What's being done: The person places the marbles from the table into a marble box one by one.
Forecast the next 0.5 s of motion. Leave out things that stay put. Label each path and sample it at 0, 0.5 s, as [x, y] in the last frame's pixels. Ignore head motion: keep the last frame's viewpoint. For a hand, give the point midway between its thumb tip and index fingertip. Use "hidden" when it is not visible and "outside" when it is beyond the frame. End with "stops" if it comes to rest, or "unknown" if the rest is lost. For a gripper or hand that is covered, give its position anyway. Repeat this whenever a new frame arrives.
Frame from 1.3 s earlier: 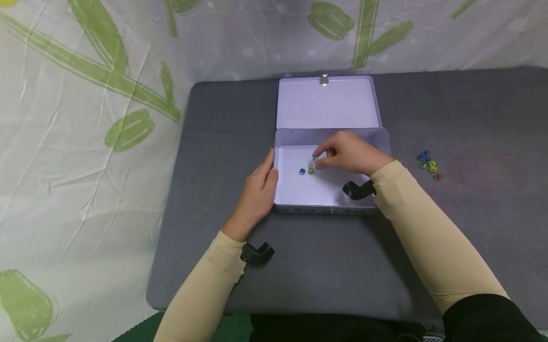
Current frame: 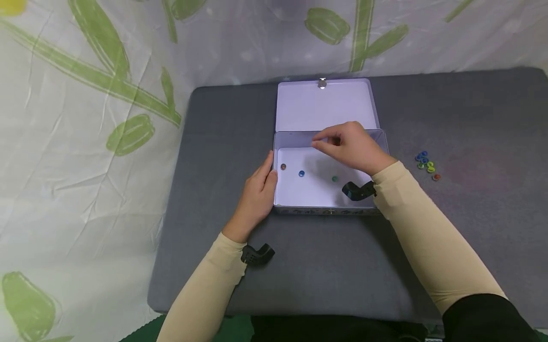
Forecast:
right hand: [308, 146] [340, 138]

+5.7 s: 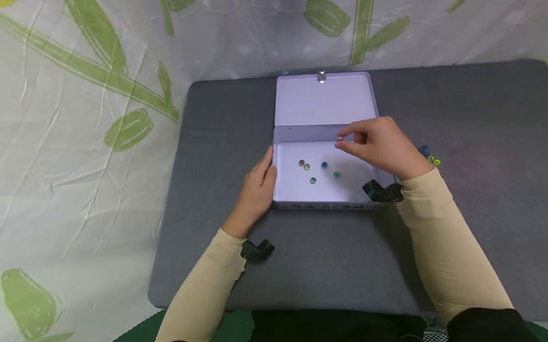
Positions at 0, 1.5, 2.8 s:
red glass marble: [340, 139] [322, 170] [322, 173]
right hand: [332, 144] [319, 173] [330, 154]

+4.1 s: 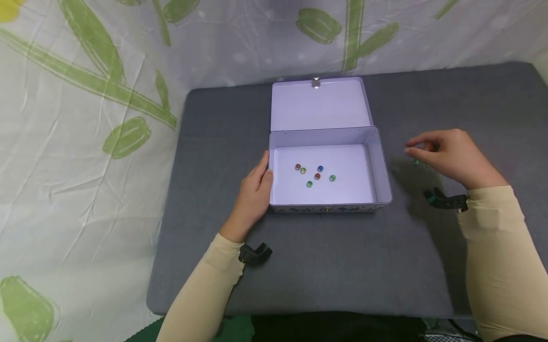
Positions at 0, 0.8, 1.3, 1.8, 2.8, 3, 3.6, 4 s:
yellow glass marble: [429, 164] [430, 164] [431, 164] [431, 160] [411, 151] [403, 149] [379, 139] [355, 135]
right hand: [401, 150] [420, 161] [423, 165] [423, 161] [403, 153] [396, 151] [372, 143] [348, 139]

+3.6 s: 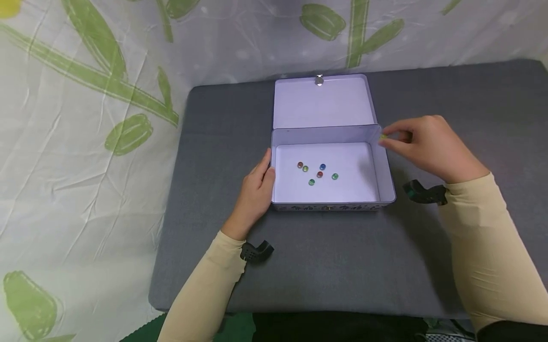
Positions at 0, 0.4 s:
yellow glass marble: [383, 138] [358, 133]
right hand: [376, 141] [351, 138]

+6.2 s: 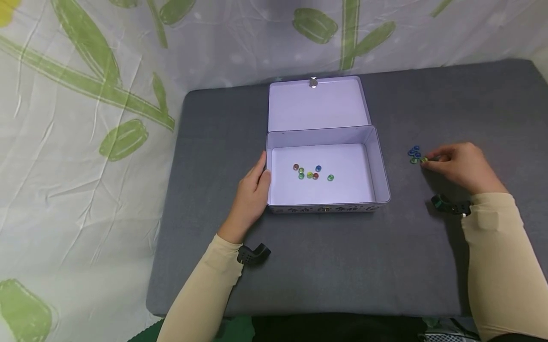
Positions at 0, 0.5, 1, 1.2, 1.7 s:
yellow glass marble: [424, 161] [422, 157] [404, 146] [393, 142] [367, 131]
right hand: [418, 161] [415, 159] [396, 149] [387, 145] [360, 135]

